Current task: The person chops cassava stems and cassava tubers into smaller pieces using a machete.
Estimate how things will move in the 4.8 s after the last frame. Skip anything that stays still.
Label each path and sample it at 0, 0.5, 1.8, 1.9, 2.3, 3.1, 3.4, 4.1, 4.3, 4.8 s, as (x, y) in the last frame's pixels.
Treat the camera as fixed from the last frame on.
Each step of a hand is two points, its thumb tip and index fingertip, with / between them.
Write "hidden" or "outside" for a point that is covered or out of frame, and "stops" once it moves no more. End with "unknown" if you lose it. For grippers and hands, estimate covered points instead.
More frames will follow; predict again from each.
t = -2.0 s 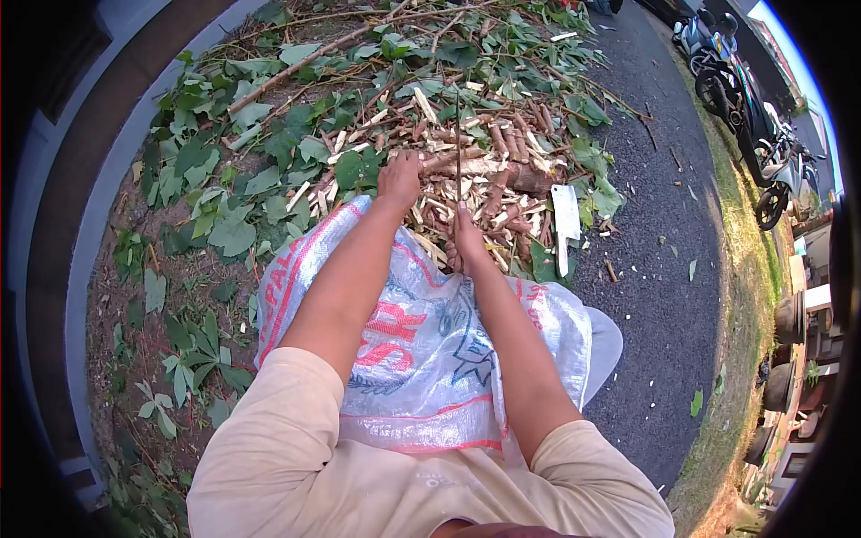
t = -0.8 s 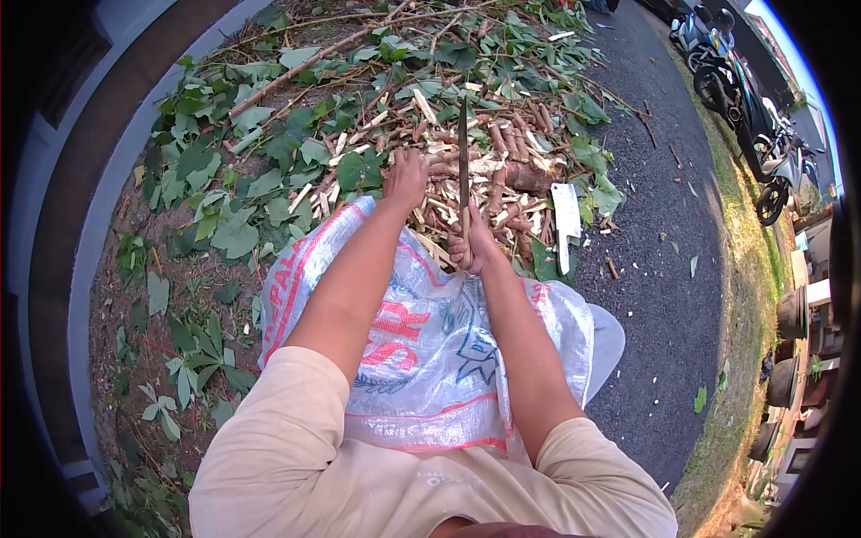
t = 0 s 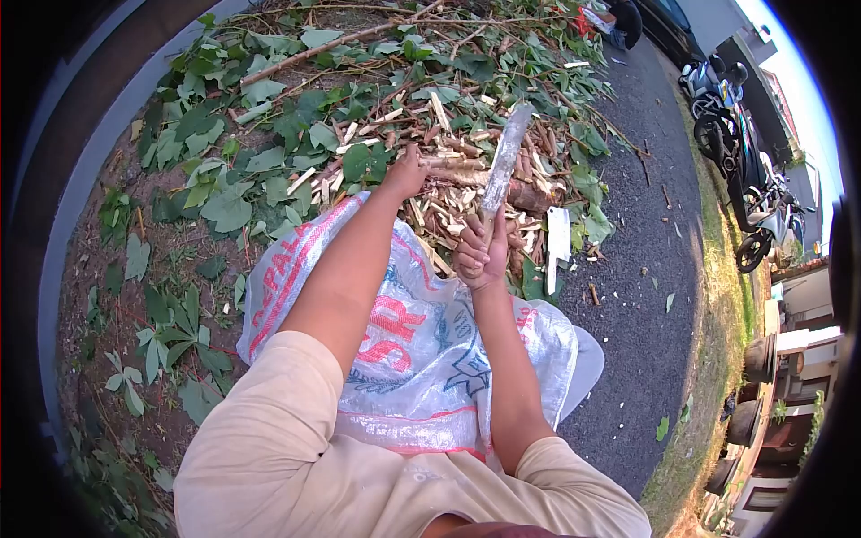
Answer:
machete with wooden handle: (502, 172) (469, 182) (528, 156) (565, 156) (459, 189) (519, 160) (467, 192) (469, 180) (491, 151) (477, 183)
short brown cassava piece: (451, 163) (449, 160) (459, 147) (452, 159) (444, 168) (512, 131) (458, 176) (452, 170) (465, 141) (456, 169)
left hand: (428, 168)/(415, 156) (435, 172)/(426, 153) (451, 160)/(440, 143) (443, 170)/(436, 151) (433, 178)/(421, 161) (368, 97)/(371, 101) (402, 115)/(396, 120) (390, 101)/(396, 109) (376, 98)/(383, 105) (374, 98)/(385, 104)
right hand: (503, 209)/(486, 234) (451, 239)/(454, 250) (489, 201)/(490, 221) (518, 187)/(516, 209) (441, 237)/(445, 255) (473, 214)/(470, 226) (443, 245)/(449, 259) (465, 220)/(450, 249) (485, 198)/(469, 229) (470, 225)/(454, 253)

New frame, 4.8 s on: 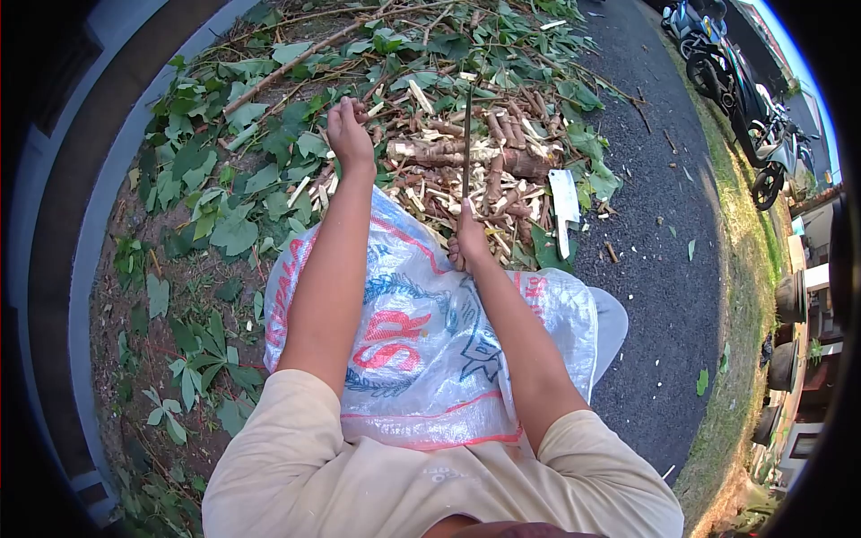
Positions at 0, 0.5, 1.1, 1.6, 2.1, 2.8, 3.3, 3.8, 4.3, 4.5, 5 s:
machete with wooden handle: (467, 159) (518, 81) (466, 162) (462, 167) (489, 136) (471, 165) (469, 184) (541, 116) (479, 176) (537, 107) (468, 186)
short brown cassava piece: (445, 149) (493, 17) (446, 148) (447, 155) (436, 152) (426, 154) stops
left hand: (343, 99)/(356, 102) (342, 99)/(357, 103) (391, 117)/(392, 127) (366, 101)/(375, 106) (425, 154)/(412, 151) (388, 103)/(385, 108) (351, 99)/(365, 105) (341, 99)/(360, 102) stops
right hand: (467, 202)/(457, 232) (519, 126)/(489, 156) (470, 197)/(457, 228) (465, 202)/(454, 231) (494, 181)/(475, 211) (485, 199)/(470, 232) (480, 213)/(472, 243) (532, 160)/(506, 186) (497, 204)/(481, 234) (547, 146)/(515, 176) (487, 214)/(473, 243)

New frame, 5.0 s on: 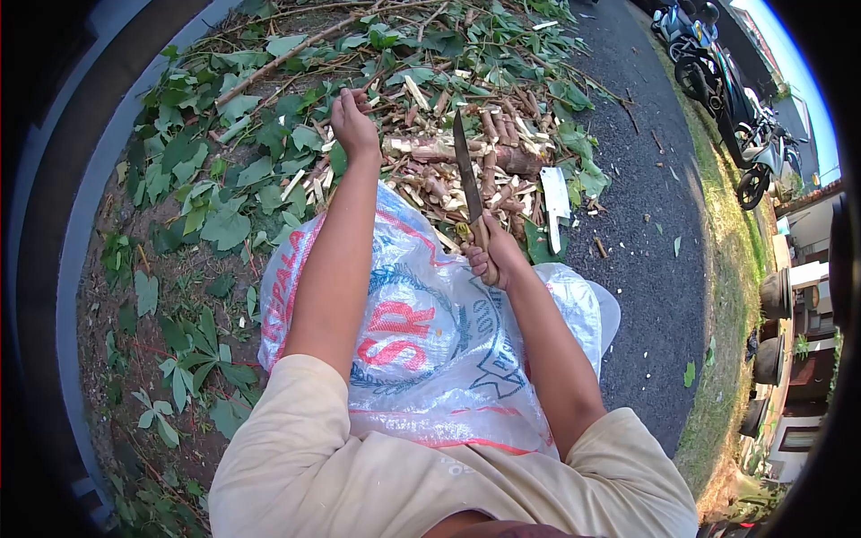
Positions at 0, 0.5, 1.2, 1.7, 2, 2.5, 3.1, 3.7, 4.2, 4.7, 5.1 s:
machete with wooden handle: (468, 182) (461, 181) (475, 163) (486, 149) (494, 148) (523, 150) (576, 162) (601, 169) (593, 168) (599, 185) (593, 170)
left hand: (340, 91)/(359, 92) (342, 94)/(361, 94) (350, 94)/(368, 95) (424, 139)/(407, 145) (411, 170)/(392, 175) (440, 180)/(447, 160) (470, 84)/(476, 65) (496, 143)/(481, 124) (460, 114)/(452, 96) (441, 123)/(448, 108) (465, 101)/(459, 77)
right hand: (487, 209)/(473, 237) (474, 212)/(465, 243) (474, 208)/(472, 233) (504, 186)/(485, 217) (507, 191)/(490, 223) (529, 183)/(506, 210) (572, 186)/(547, 194) (593, 191)/(570, 193) (587, 190)/(562, 194) (599, 198)/(581, 195) (589, 193)/(571, 196)

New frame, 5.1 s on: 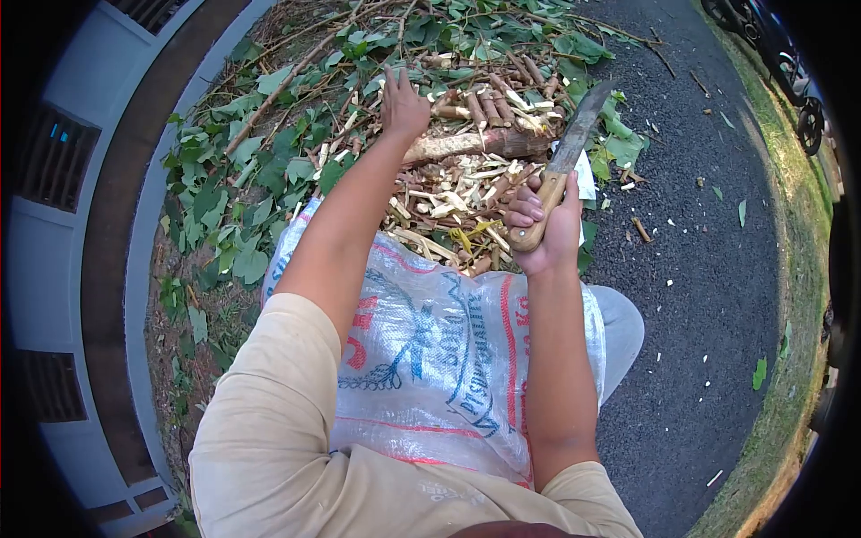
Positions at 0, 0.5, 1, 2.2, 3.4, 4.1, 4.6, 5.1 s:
machete with wooden handle: (572, 141) (541, 163) (493, 177) (497, 169) (487, 176) (471, 184) (484, 183) (484, 161)
pale split cassava stick: hidden hidden (260, 234) (244, 191) hidden hidden hidden hidden
left hand: (425, 94)/(411, 70) (306, 166)/(298, 152) (290, 238)/(281, 230) (256, 188)/(243, 181) (280, 229)/(281, 225) (337, 383)/(325, 361) (262, 306)/(264, 301) (318, 189)/(328, 177)
right hand: (575, 173)/(541, 185) (545, 177)/(515, 192) (503, 187)/(474, 209) (501, 187)/(474, 209) (495, 185)/(469, 210) (476, 198)/(458, 205) (469, 216)/(473, 225) (446, 220)/(459, 215)

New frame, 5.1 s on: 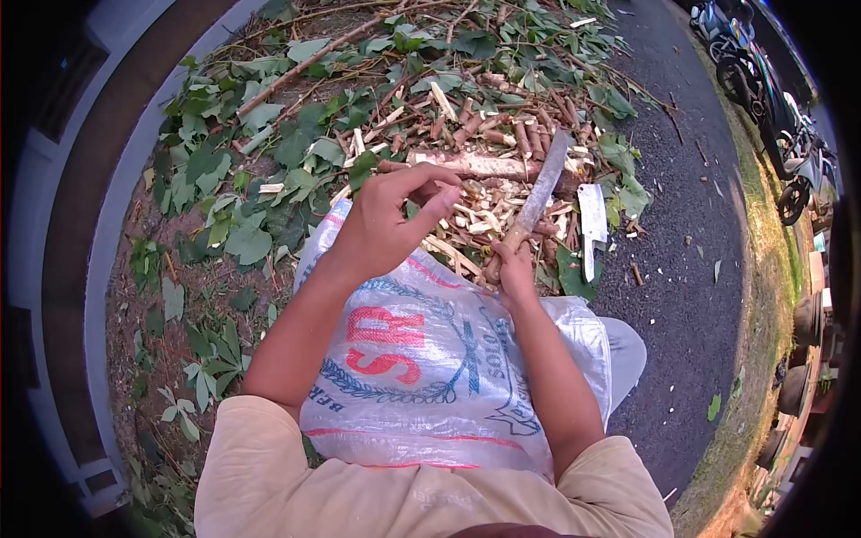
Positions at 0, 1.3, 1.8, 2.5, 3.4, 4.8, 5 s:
machete with wooden handle: (540, 195) (609, 201) (585, 199) (583, 200) (484, 176) (396, 72) (407, 53)
left hand: (451, 196)/(455, 185) (448, 309)/(434, 286) (449, 261)/(430, 217) (381, 183)/(350, 160) (406, 233)/(402, 232) (467, 254)/(469, 236) (461, 255)/(458, 238)
right hand: (494, 241)/(504, 238) (572, 220)/(572, 226) (556, 218)/(552, 223) (550, 226)/(546, 234) (514, 247)/(515, 248) (427, 99)/(434, 96) (435, 76)/(441, 75)

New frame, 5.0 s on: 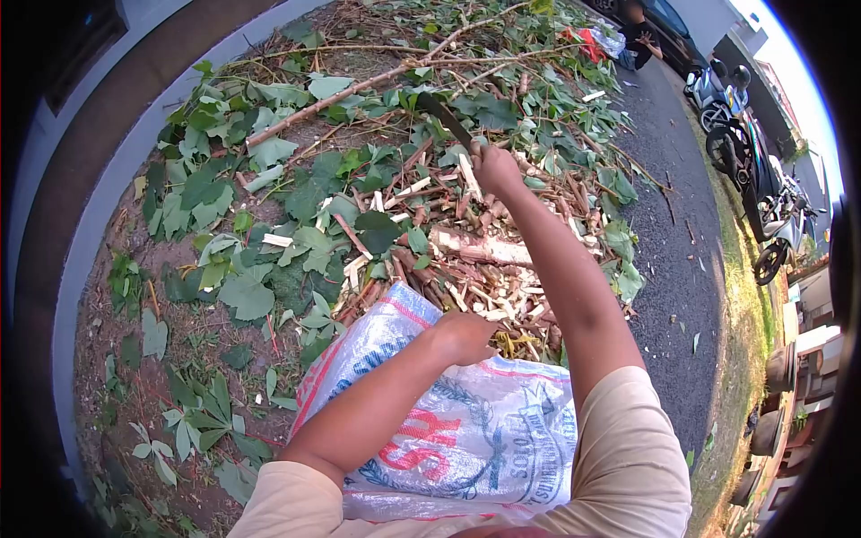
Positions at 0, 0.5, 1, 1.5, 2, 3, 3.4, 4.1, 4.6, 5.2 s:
machete with wooden handle: (451, 124) (457, 109) (402, 136) (579, 206) (589, 251) (503, 271) (501, 269) hidden hidden (503, 274)
left hand: (492, 352)/(486, 333) (497, 353)/(493, 330) (493, 353)/(485, 335) (490, 349)/(485, 327) (495, 343)/(484, 317) (479, 321)/(468, 306) (176, 392)/(165, 387) outside outside outside
right hand: (476, 155)/(480, 155) (466, 127)/(474, 140) (434, 167)/(441, 170) (596, 268)/(585, 267) (593, 309)/(583, 309) (530, 335)/(533, 331) (537, 336)/(537, 322) unknown

